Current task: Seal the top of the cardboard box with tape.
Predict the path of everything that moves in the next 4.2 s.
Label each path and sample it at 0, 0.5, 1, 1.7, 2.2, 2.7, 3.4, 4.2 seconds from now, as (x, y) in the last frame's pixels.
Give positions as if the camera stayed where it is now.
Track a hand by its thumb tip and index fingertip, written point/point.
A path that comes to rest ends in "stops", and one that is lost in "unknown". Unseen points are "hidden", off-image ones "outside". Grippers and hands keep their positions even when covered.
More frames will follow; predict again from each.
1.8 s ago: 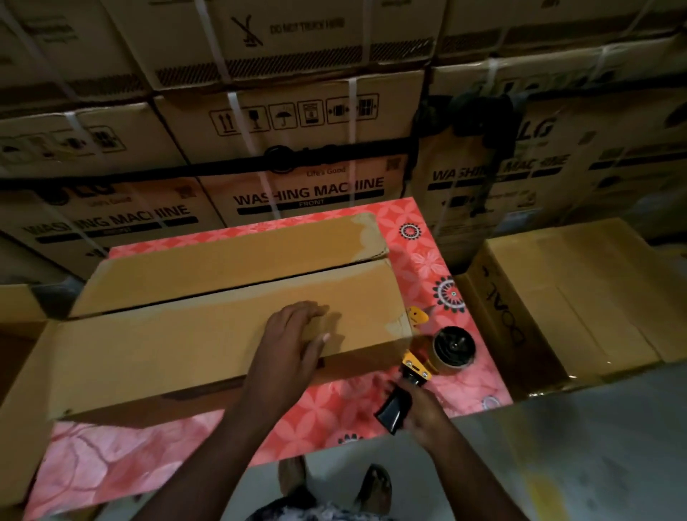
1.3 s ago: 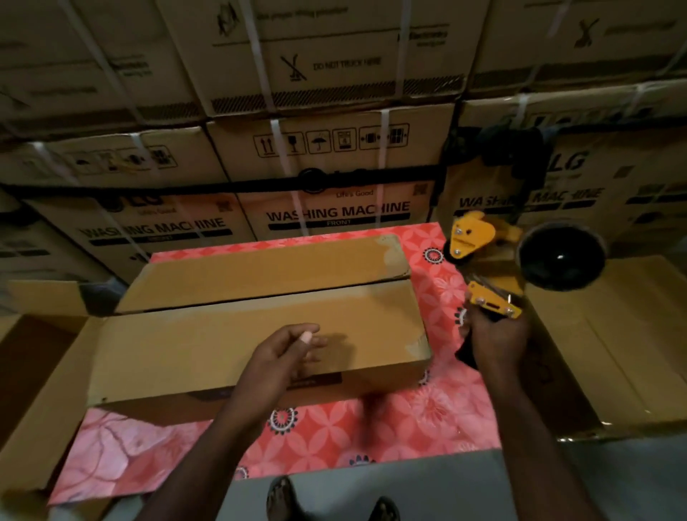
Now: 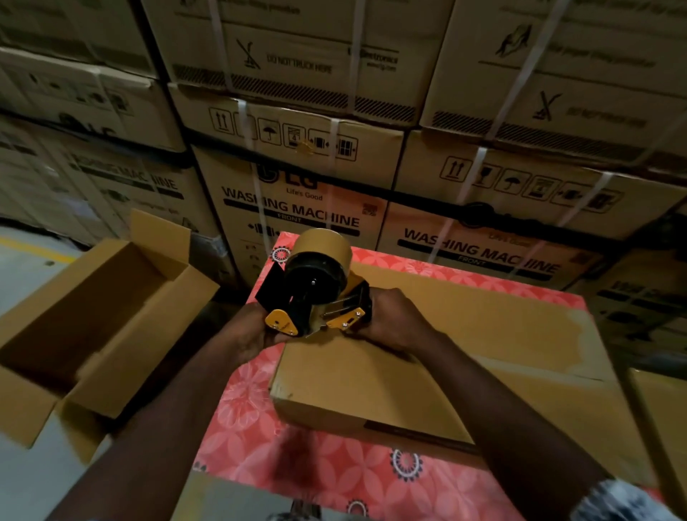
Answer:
yellow and black tape dispenser: (319, 295) (328, 305) (326, 304) (387, 322) (374, 318) (507, 334) (507, 342) (607, 361)
left hand: (285, 305)/(295, 308) (279, 342)/(288, 340) (283, 329)/(286, 315) (294, 352)/(291, 321) (344, 351)/(332, 331) (342, 352)/(328, 318) (468, 380)/(443, 339) (584, 408)/(533, 361)
right hand: (341, 330)/(350, 309) (355, 326)/(364, 313) (355, 328)/(364, 313) (423, 339)/(426, 326) (420, 333)/(423, 322) (537, 357)/(541, 339) (552, 352)/(558, 342) (663, 380)/(669, 374)

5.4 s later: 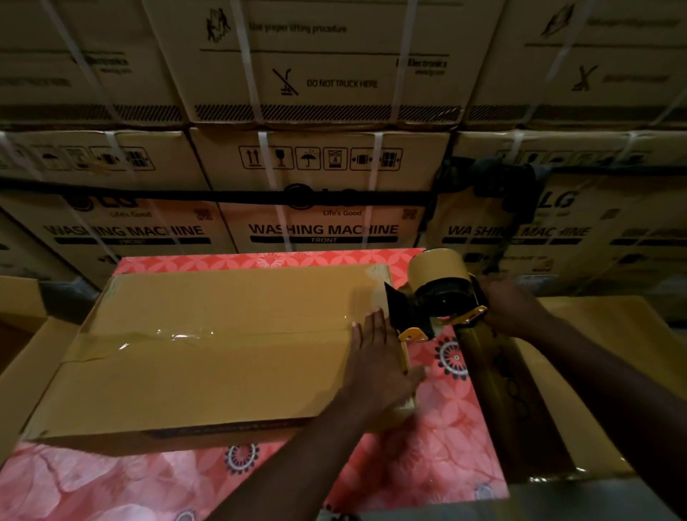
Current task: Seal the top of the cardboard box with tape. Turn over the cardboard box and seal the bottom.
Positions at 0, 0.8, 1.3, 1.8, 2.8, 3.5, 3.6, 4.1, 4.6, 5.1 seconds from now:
long brown cardboard box: (234, 352) (234, 352) (234, 352) (234, 352) (234, 352) (234, 352) (234, 352) (234, 344) (157, 312) (202, 327)
yellow and black tape dispenser: (440, 303) (466, 314) (449, 352) (431, 394) stops
left hand: (429, 362)/(387, 317) (413, 361)/(386, 319) (408, 360)/(384, 320) (410, 347)/(397, 319) (132, 351)/(137, 325) (59, 349)/(80, 330) (69, 341)/(76, 321) (128, 279)/(124, 259) (31, 323)/(28, 314) (92, 428)/(75, 419)
right hand: (468, 312)/(472, 303) (478, 334)/(486, 328) unknown

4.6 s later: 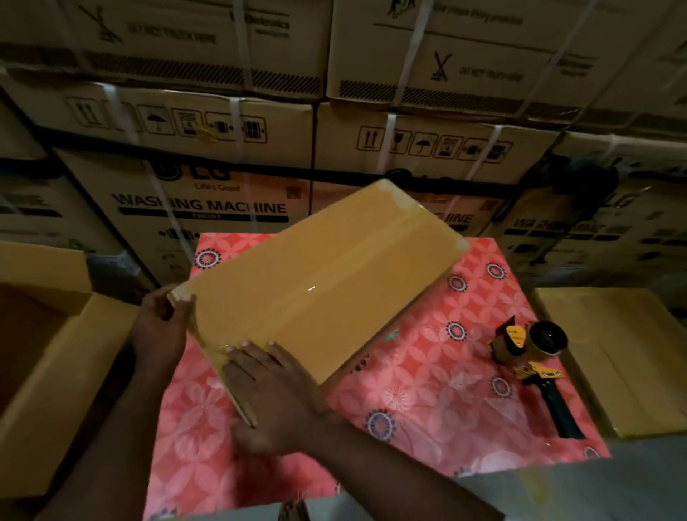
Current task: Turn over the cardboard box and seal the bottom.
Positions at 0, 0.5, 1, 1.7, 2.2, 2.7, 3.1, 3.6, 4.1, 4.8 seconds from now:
long brown cardboard box: (320, 292) (373, 309) (434, 316) (426, 316) stops
yellow and black tape dispenser: (535, 363) (535, 363) (535, 363) (535, 363) (535, 363) (551, 352) (583, 322) (527, 398) (457, 397) (450, 400)
left hand: (189, 300)/(177, 290) (286, 404)/(270, 396) (420, 415)/(386, 393) (456, 429)/(423, 386) (437, 449)/(421, 387) (474, 434)/(426, 385) (505, 381)/(520, 385) (429, 424)/(474, 439) (371, 441)/(391, 448) (369, 435)/(383, 444)
right hand: (238, 425)/(227, 364) (421, 439)/(400, 389) (512, 407)/(512, 369) (476, 426)/(509, 379) (503, 425)/(547, 385) (536, 378)/(540, 389) (557, 375)/(566, 360) (539, 435)/(531, 395) (485, 417)/(485, 388) (483, 415)/(478, 376)

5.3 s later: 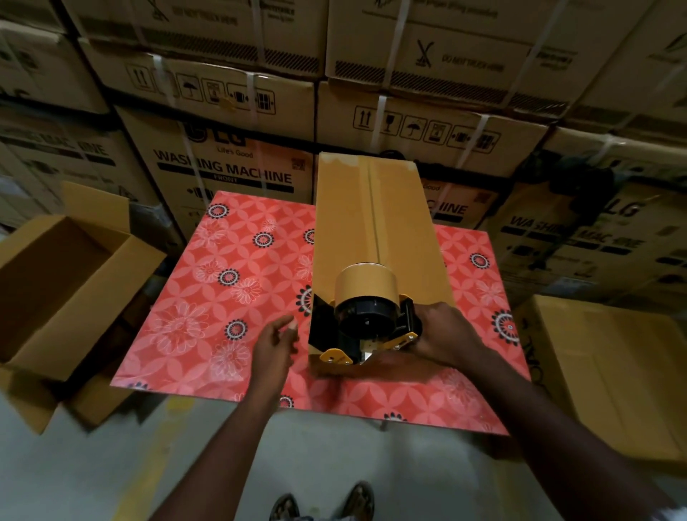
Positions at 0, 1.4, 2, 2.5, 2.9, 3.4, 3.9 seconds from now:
yellow and black tape dispenser: (365, 321) (402, 329) (463, 346) (461, 347) (492, 355) (450, 365) (490, 369)
left hand: (294, 327)/(293, 317) (328, 369)/(336, 334) (333, 358)/(338, 334) (403, 390)/(406, 365) (405, 387)/(414, 352) stops
right hand: (394, 338)/(401, 327) (421, 351)/(428, 348) (490, 369)/(495, 355) (482, 373)/(487, 369) (526, 380)/(531, 367) (483, 385)/(484, 374) (458, 381)/(449, 395)

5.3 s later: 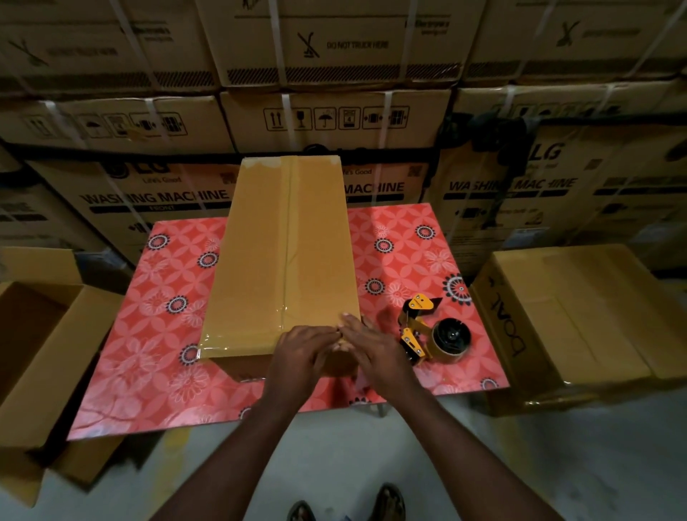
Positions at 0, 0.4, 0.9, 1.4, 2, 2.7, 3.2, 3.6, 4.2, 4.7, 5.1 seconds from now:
left hand: (331, 346)/(337, 337) (329, 356)/(335, 338) (301, 352)/(310, 338) (287, 349)/(293, 338) (268, 350)/(275, 339) (225, 353)/(215, 329) (230, 365)/(217, 353) (239, 366)/(248, 355) (222, 375)/(226, 357) (223, 385)/(232, 367) (211, 346)/(219, 346)
right hand: (347, 344)/(338, 326) (348, 353)/(341, 325) (332, 350)/(323, 329) (325, 342)/(318, 326) (301, 348)/(302, 315) (251, 345)/(249, 321) (217, 349)/(229, 326) (216, 351)/(229, 326) (232, 352)/(229, 325) (231, 359)/(229, 326) (264, 341)/(267, 309)

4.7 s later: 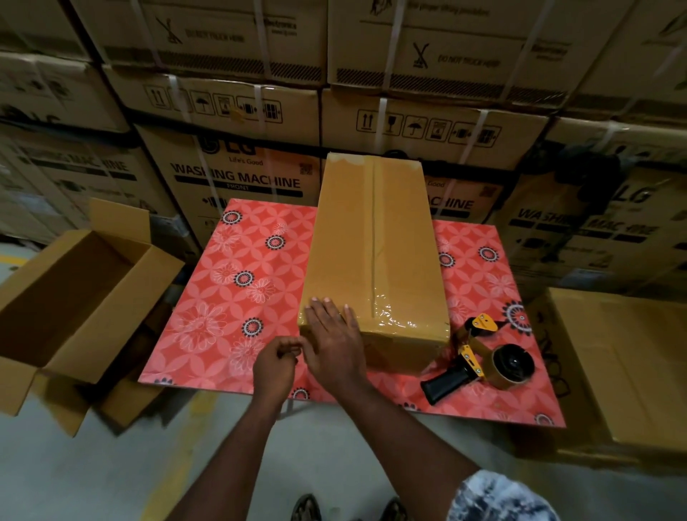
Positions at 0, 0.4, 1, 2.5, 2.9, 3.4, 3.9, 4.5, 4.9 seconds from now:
long brown cardboard box: (374, 260) (374, 260) (344, 274) (339, 237) (347, 238) (349, 236) (344, 237) (334, 247) (365, 258)
left hand: (291, 362)/(303, 346) (290, 323)/(293, 324) (315, 356)/(303, 346) (240, 237)/(235, 232) (259, 288)/(257, 265) (255, 254)/(253, 246) (259, 232)/(245, 212) (266, 316)/(243, 304) (309, 331)/(286, 327)
right hand: (305, 339)/(309, 307) (344, 328)/(349, 299) (423, 296)/(433, 292) (345, 292)/(379, 273) (404, 252)/(430, 249) (246, 306)/(278, 280) (260, 311)/(279, 284) (371, 348)/(367, 314) (425, 352)/(435, 315)

